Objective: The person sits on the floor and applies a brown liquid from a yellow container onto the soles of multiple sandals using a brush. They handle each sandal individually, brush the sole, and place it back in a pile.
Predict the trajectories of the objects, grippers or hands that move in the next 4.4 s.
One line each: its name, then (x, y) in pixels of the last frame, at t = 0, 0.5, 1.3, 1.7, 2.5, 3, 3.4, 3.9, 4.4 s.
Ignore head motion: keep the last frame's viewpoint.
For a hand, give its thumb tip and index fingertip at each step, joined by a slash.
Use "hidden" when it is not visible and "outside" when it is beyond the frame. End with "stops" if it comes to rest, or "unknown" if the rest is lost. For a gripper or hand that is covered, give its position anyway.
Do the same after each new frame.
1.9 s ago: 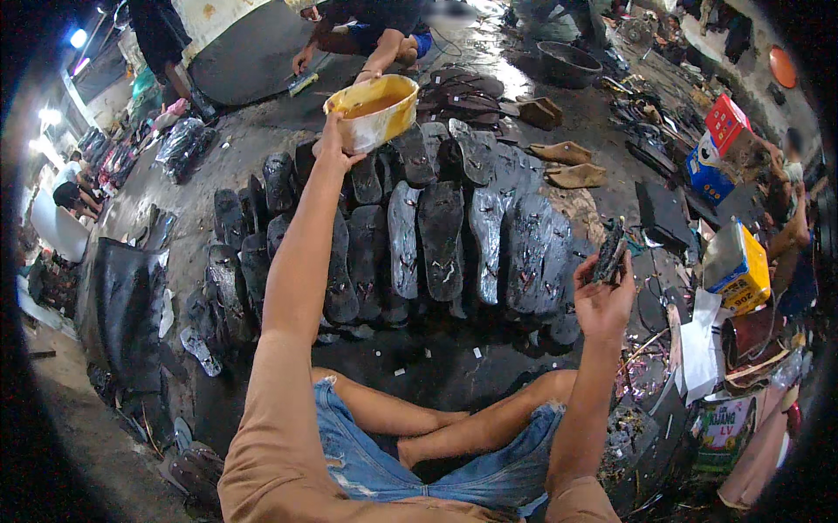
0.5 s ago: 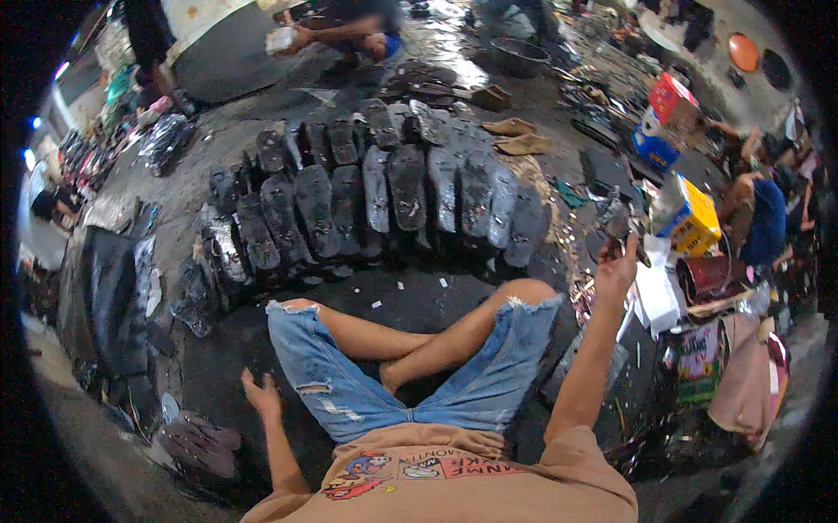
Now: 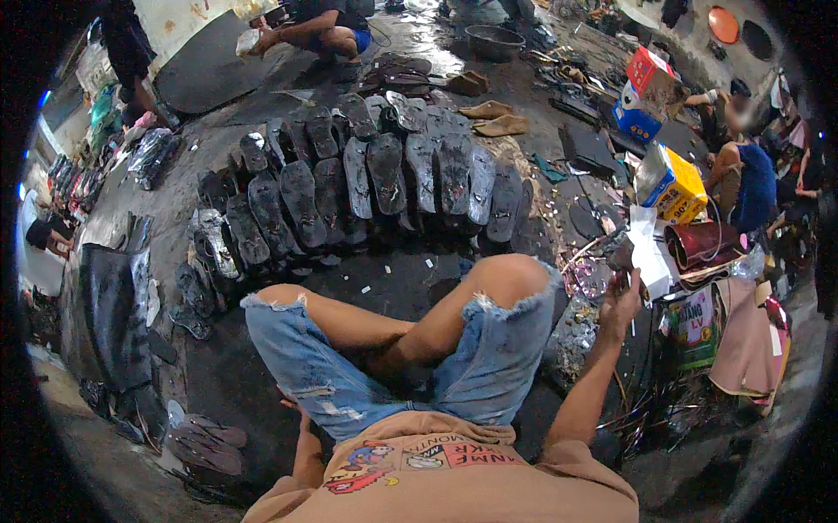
left hand: (298, 389)/(283, 378) (318, 399)/(296, 391) (433, 311)/(432, 300) (403, 348)/(404, 339) (241, 329)/(240, 315) (181, 324)/(188, 327) (364, 435)/(339, 429) (411, 322)/(389, 336) (300, 51)/(292, 84)
right hand: (640, 269)/(631, 268) (595, 272)/(575, 275) (376, 311)/(415, 342) (434, 291)/(474, 301) (515, 272)/(519, 269) (664, 297)/(659, 306) (692, 228)/(692, 234) (595, 51)/(589, 61) (418, 10)/(417, 33)

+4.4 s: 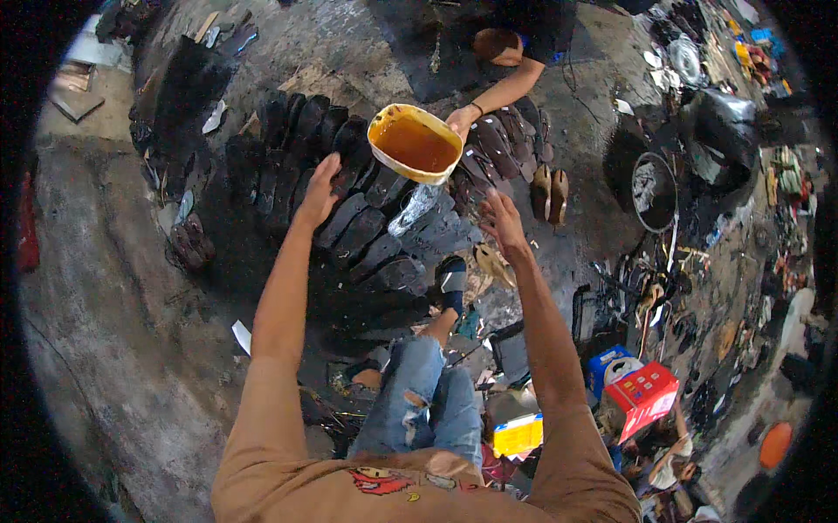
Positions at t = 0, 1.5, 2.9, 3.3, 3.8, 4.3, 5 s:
yellow glue container: (415, 143) (344, 352) (308, 268) stops
left hand: (336, 158)/(336, 154) (317, 362)/(314, 347) (283, 367)/(282, 360) (305, 460)/(312, 460) (396, 380)/(392, 369) (449, 274)/(437, 259) (465, 178)/(441, 183)
right hand: (495, 195)/(491, 193) (396, 358)/(393, 330) (373, 320)/(379, 314) (552, 329)/(555, 322) (567, 316)/(568, 308) (590, 278)/(593, 271) (551, 118)/(550, 122)

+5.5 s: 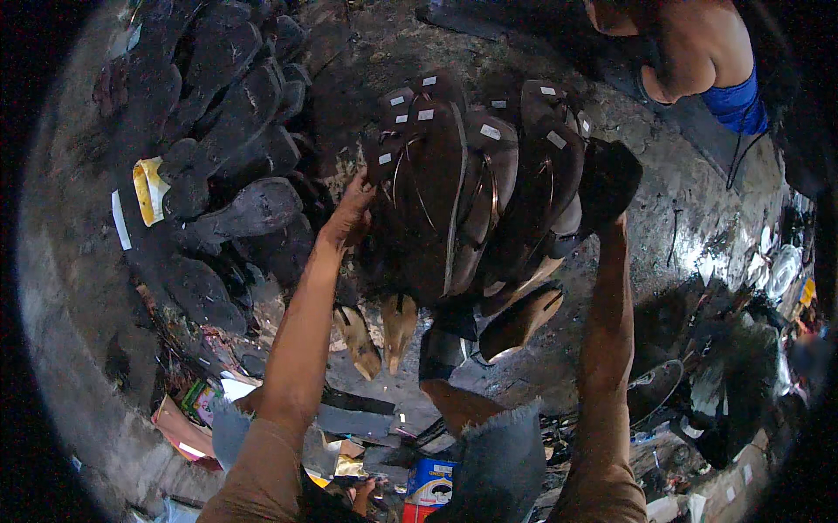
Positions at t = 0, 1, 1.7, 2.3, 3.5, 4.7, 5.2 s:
large bunch of brown sandals: (478, 177) (493, 190) (470, 350) (346, 455) (55, 355) (129, 94) (133, 78)
left hand: (382, 186)/(370, 166) (410, 193)/(405, 161) unknown
right hand: (596, 170)/(596, 156) (602, 164)/(596, 155) (601, 396)/(582, 363) outside/(544, 477) (50, 360)/(65, 350) (151, 45)/(162, 48) (146, 52)/(162, 53)

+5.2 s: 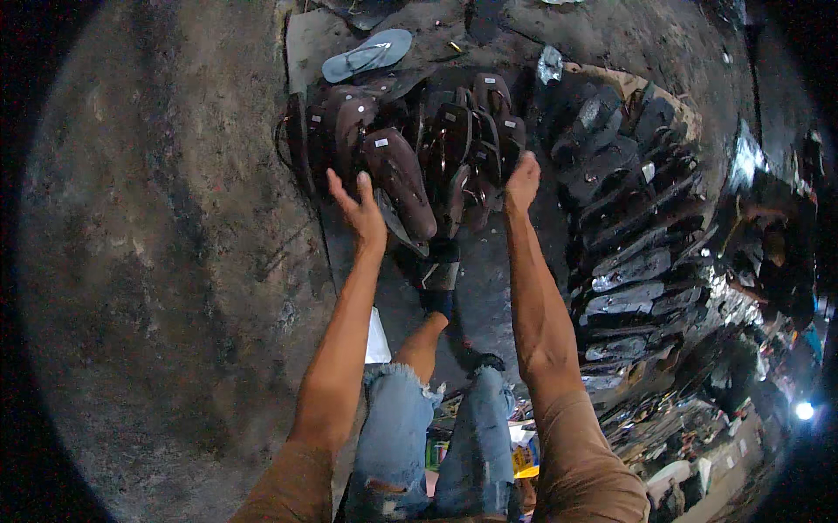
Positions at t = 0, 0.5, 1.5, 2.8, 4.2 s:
left hand: (362, 176)/(328, 169) (329, 316)/(322, 296) (345, 451)/(343, 440) (521, 489)/(516, 483) (666, 315)/(668, 304)
right hand: (522, 150)/(521, 152) (484, 279)/(486, 270) (496, 451)/(497, 447) (595, 458)/(593, 454) (680, 329)/(691, 320)

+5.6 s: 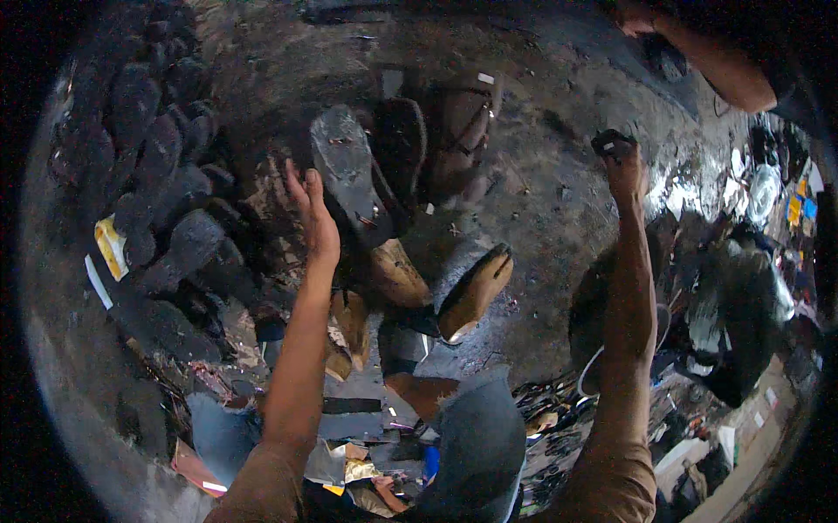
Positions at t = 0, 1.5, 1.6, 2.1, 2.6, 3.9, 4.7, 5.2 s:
small bunch of black and brown sandals: (406, 150) (338, 438) (280, 465) (167, 496) (95, 404) (52, 177) stops
left hand: (316, 172)/(290, 164) (286, 468)/(237, 415) (265, 487)/(231, 442) (193, 518)/(196, 503) (105, 428)/(115, 417) (36, 249)/(38, 236) unknown
right hand: (608, 154)/(622, 135) (414, 455)/(426, 416) (323, 501)/(342, 470) (140, 517)/(136, 481) (67, 407)/(73, 379) (46, 260)/(52, 252) (71, 380)/(77, 382) (167, 341)/(170, 339)

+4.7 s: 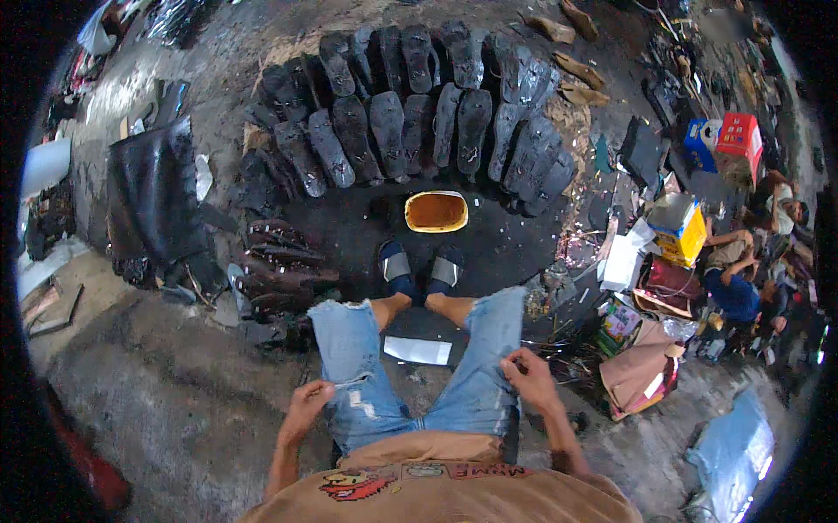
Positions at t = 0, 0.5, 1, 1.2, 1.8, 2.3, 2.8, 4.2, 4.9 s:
glue-stained square rubber sheet: (547, 292) (547, 292) (547, 292) (547, 292) (547, 292) (547, 292) (547, 292) (542, 274) hidden
left hand: (333, 389)/(334, 387) (342, 229)/(346, 216) (349, 213)/(354, 198) (347, 205)/(351, 189) (361, 214)/(361, 196) (379, 245)/(378, 223) (425, 245)/(425, 224) (412, 239)/(413, 226) (491, 291)/(494, 287)
right hand: (506, 364)/(511, 362) (525, 264)/(524, 264) (546, 290)/(554, 292) (548, 291)/(554, 293) (536, 287)/(543, 283) (518, 289)/(522, 284) (513, 294)/(521, 286) (556, 275)/(565, 274) (532, 288)/(537, 280)

